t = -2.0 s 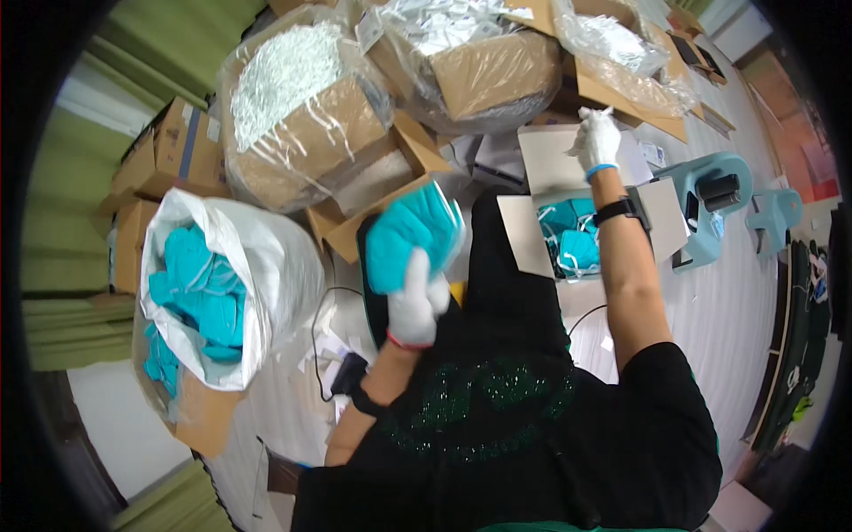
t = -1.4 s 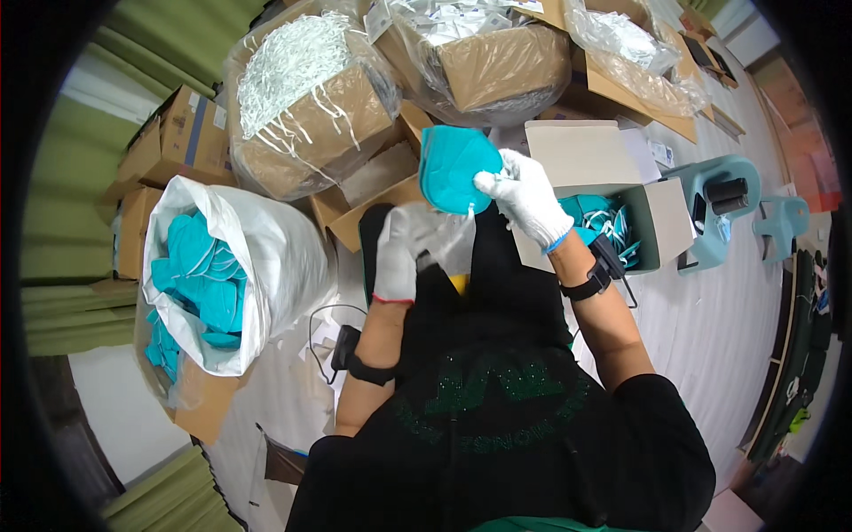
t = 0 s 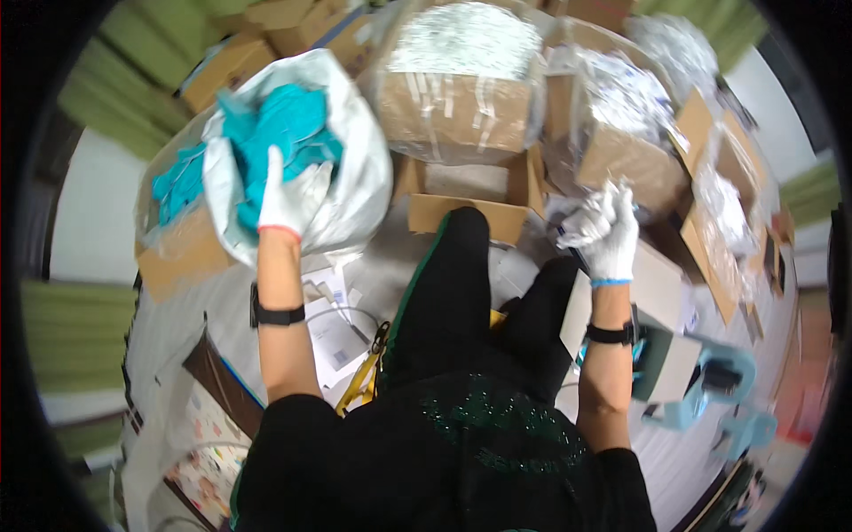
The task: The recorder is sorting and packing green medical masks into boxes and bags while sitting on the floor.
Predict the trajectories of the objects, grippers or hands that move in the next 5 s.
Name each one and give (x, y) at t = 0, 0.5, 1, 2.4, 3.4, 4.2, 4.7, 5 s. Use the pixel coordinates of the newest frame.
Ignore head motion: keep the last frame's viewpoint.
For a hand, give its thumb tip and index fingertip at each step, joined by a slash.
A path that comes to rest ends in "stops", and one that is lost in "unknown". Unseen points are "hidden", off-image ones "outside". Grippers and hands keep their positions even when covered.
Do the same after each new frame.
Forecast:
bunch of white ear straps: (586, 222) (581, 223) (585, 229) (572, 387) (627, 286) (612, 300) (591, 411) (602, 409)
left hand: (271, 154)/(313, 162) (529, 213)/(526, 180) (541, 210)/(549, 230) (544, 398)/(535, 392) (612, 273)/(614, 293) (589, 303)/(578, 309) (542, 396)/(538, 389) (539, 387)/(530, 380)
right hand: (625, 183)/(606, 190) (612, 182)/(597, 184) (619, 200)/(596, 195) (570, 393)/(571, 389) (686, 231)/(680, 252) (628, 265)/(620, 266) (577, 415)/(588, 401) (604, 428)/(614, 417)

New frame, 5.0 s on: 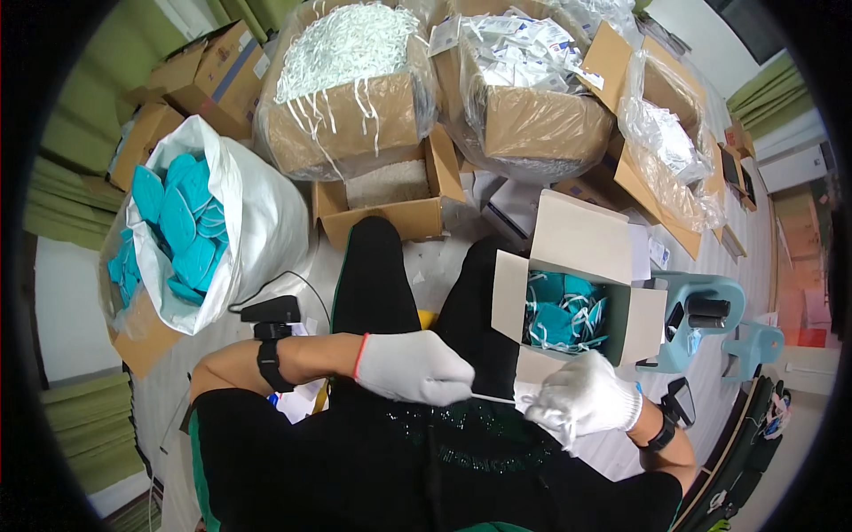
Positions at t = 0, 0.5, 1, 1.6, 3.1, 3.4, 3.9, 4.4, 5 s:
bunch of white ear straps: (535, 404) (513, 284) (432, 247) (324, 39) hidden hidden hidden hidden hidden
teal folded mask: hidden hidden hidden hidden (521, 318) (488, 278) (482, 224) (471, 209) (476, 213)
teal folded mask: hidden hidden hidden hidden hidden (578, 304) (600, 282) (580, 287) (547, 246)
left hand: (451, 393)/(441, 387) (429, 199)/(423, 187) (431, 256)/(430, 253) (299, 41)/(332, 50) (515, 314)/(516, 298) (477, 276)/(476, 269) (462, 243)/(469, 228) (451, 234)/(458, 219) (451, 237)/(456, 214)
right hand: (548, 422)/(559, 408) (531, 262)/(527, 271) (449, 246)/(415, 253) (509, 310)/(494, 308) (546, 311)/(547, 303) (599, 326)/(600, 319) (626, 290)/(630, 280) (613, 285)/(612, 258) (556, 263)/(561, 278)

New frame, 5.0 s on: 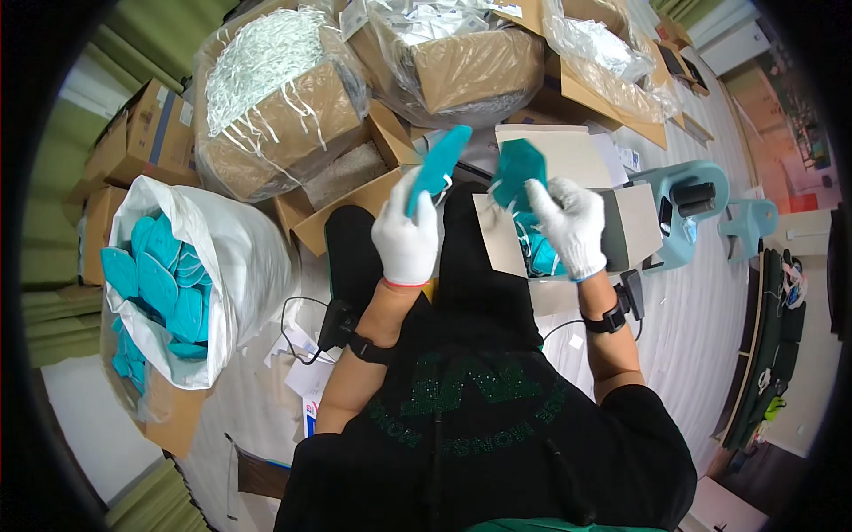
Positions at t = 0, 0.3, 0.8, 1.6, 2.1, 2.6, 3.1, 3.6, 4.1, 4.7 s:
teal folded mask: (438, 165) (458, 187) (420, 184) (461, 215) (486, 229) (392, 188) (444, 199) (158, 263) (174, 283) (174, 283)
teal folded mask: (518, 173) (485, 179) (444, 177) (466, 215) (491, 229) (401, 186) (448, 198) (160, 256) (175, 279) (175, 279)
bunch of white ear straps: hidden hidden (455, 234) (485, 160) (443, 210) (449, 193) (453, 164) (473, 155) (433, 163) (441, 173)
left hand: (422, 196)/(419, 173) (476, 218)/(474, 192) (437, 188)/(444, 173) (484, 245)/(481, 234) (453, 223)/(476, 233) (398, 178)/(387, 172) (445, 218)/(442, 216) (158, 274)/(151, 279) (275, 217)/(273, 204) (426, 172)/(428, 175)
right hand: (532, 186)/(542, 200) (480, 192)/(479, 203) (482, 175)/(480, 158) (511, 123)/(505, 127) (447, 232)/(432, 211) (437, 184)/(429, 194) (438, 161)/(435, 167) (489, 119)/(475, 130) (457, 88)/(442, 104) (445, 114)/(433, 132)

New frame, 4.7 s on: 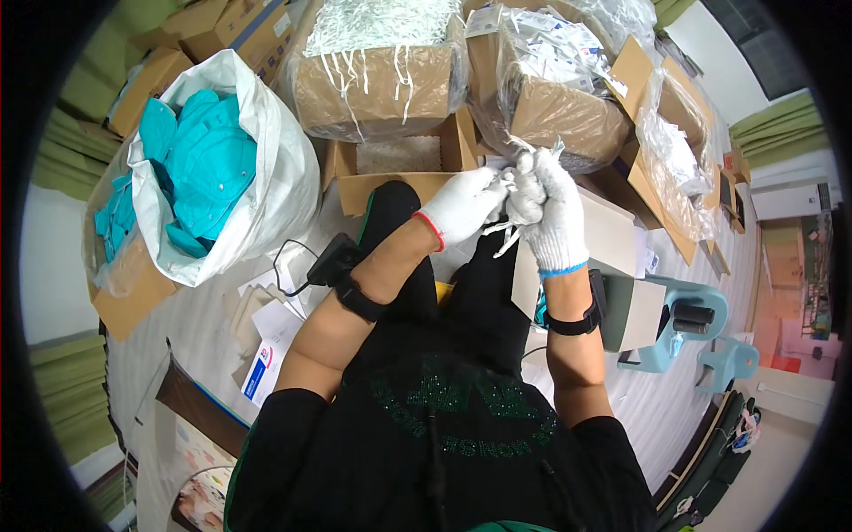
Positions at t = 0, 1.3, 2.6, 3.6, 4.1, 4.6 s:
bunch of white ear straps: (519, 197) (534, 206) (539, 319) (609, 246) (574, 227) (539, 325)
left hand: (504, 189)/(503, 193) (492, 171)/(509, 212) (503, 315)/(491, 317) (526, 224)/(536, 241) (556, 268)/(543, 250) (509, 345)/(514, 340)
right hand: (551, 151)/(533, 160) (587, 196)/(567, 206) (538, 307)/(542, 319) (648, 195)/(646, 229) (608, 181)/(597, 195) (525, 350)/(518, 333)

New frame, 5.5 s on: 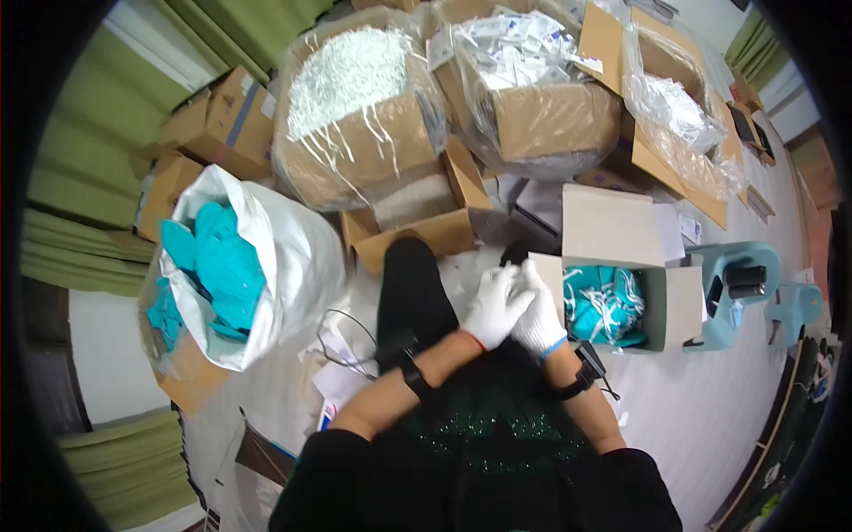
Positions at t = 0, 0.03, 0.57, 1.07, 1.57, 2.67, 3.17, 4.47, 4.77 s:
bunch of white ear straps: (515, 275) (509, 278) (431, 271) (371, 193) hidden hidden hidden hidden hidden
teal folded mask: hidden hidden hidden hidden hidden (634, 277) (652, 282) (601, 252) (599, 253)
left hand: (517, 284)/(511, 264) (516, 295)/(507, 272) (433, 266)/(442, 270) (364, 182)/(375, 194) (390, 218)/(384, 219) (426, 252)/(432, 256) (577, 264)/(577, 272) (565, 249)/(569, 241) (565, 248)/(567, 238)
right hand: (534, 264)/(510, 270) (529, 261)/(496, 267) (456, 287)/(437, 282) (528, 308)/(513, 311) (533, 326)/(520, 328) (648, 282)/(639, 286) (673, 292)/(664, 289) (642, 306)/(644, 304) (632, 319)/(645, 298)

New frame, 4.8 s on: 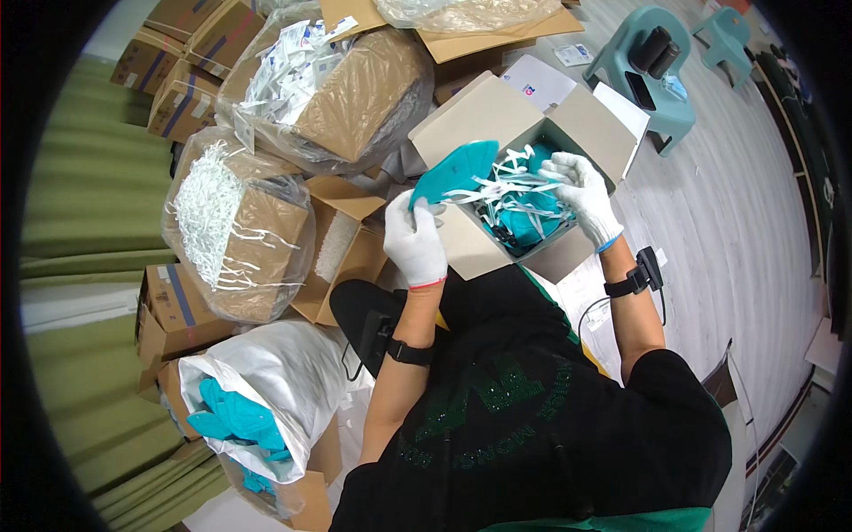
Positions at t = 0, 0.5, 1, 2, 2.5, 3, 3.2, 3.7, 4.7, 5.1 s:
teal folded mask: (455, 173) (424, 174) (455, 173) (446, 178) (416, 184) (450, 229) (414, 257) (388, 229) (390, 248) (347, 321)
teal folded mask: (535, 176) (532, 177) (529, 163) (464, 172) (426, 179) (457, 226) (422, 253) (394, 224) (392, 246) (350, 319)
bunch of white ear straps: hidden hidden hidden (487, 224) (471, 205) (498, 124) (518, 95) (448, 279) (405, 189) (406, 130)
left hand: (420, 200)/(416, 191) (394, 202)/(390, 197) (431, 202)/(425, 197) (454, 185)/(449, 171) (420, 181)/(421, 175) (474, 245)/(468, 238) (438, 280)/(446, 274) (390, 256)/(414, 253) (408, 242)/(402, 247) (335, 322)/(331, 328)
right hand: (558, 189)/(555, 159) (559, 199)/(543, 165) (546, 176)/(551, 175) (508, 163)/(481, 164) (482, 168)/(477, 179) (498, 103)/(493, 111) (505, 96)/(503, 103) (412, 207)/(410, 204) (386, 187)/(390, 186) (384, 147)/(387, 146)

